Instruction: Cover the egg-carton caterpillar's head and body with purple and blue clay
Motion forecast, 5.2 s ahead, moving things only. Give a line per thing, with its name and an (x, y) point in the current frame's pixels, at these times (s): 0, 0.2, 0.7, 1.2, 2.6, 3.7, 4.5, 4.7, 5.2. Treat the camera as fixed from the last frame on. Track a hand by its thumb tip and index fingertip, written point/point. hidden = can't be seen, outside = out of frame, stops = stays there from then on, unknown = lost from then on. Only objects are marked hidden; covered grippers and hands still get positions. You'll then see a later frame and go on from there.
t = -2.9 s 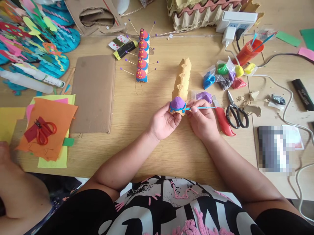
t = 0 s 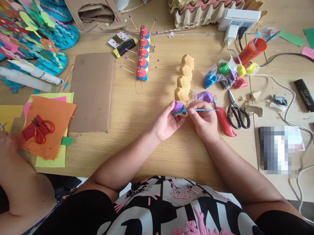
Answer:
right hand: (189, 109)/(190, 112) (187, 109)/(189, 111) (187, 107)/(190, 111) (189, 108)/(192, 110) (190, 105)/(192, 107) (192, 105)/(194, 108) stops

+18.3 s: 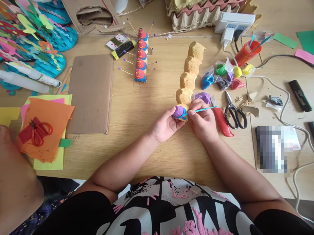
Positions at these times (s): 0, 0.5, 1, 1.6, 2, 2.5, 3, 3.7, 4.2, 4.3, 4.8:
yellow egg-carton strip with purple and blue clay head: (188, 82) (188, 81) (185, 81) (186, 84) (187, 84) (186, 83) (184, 83) (180, 85) (183, 90) stops
thin blue clay sculpting tool: (200, 110) (200, 109) (202, 110) (202, 113) (203, 113) (203, 113) (199, 112) (199, 116) (203, 115) (204, 114) (213, 113)
right hand: (188, 111)/(191, 114) (190, 110)/(192, 113) (193, 110)/(195, 113) (194, 114)/(194, 115) (195, 115)/(194, 115) (196, 114)/(196, 114) (195, 112)/(194, 113) (194, 116)/(195, 115) (200, 114)/(200, 114) (200, 113)/(200, 114) (203, 109)/(207, 113)

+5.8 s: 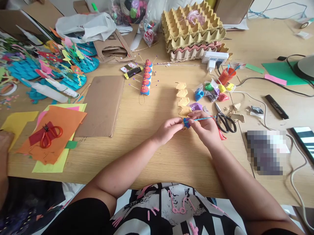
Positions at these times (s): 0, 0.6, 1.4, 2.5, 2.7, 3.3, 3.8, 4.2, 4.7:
yellow egg-carton strip with purple and blue clay head: (184, 105) (184, 105) (184, 106) (184, 107) (185, 107) (185, 107) (185, 107) (181, 103) (179, 100)
thin blue clay sculpting tool: (200, 119) (200, 119) (200, 118) (200, 119) (200, 119) (200, 119) (203, 119) (211, 115) (190, 122)
left hand: (186, 123)/(189, 125) (186, 123)/(189, 126) (187, 125)/(187, 129) (187, 127)/(185, 132) (187, 127)/(185, 133) (187, 127)/(184, 133) (185, 125)/(187, 129) (180, 118)/(184, 116) (177, 113)/(180, 114)
right hand: (188, 120)/(191, 120) (189, 119)/(191, 121) (187, 121)/(192, 121) (188, 120)/(193, 121) (186, 120)/(193, 121) (187, 119)/(192, 121) (192, 117)/(196, 119) (203, 110)/(205, 114) (190, 116)/(188, 118)

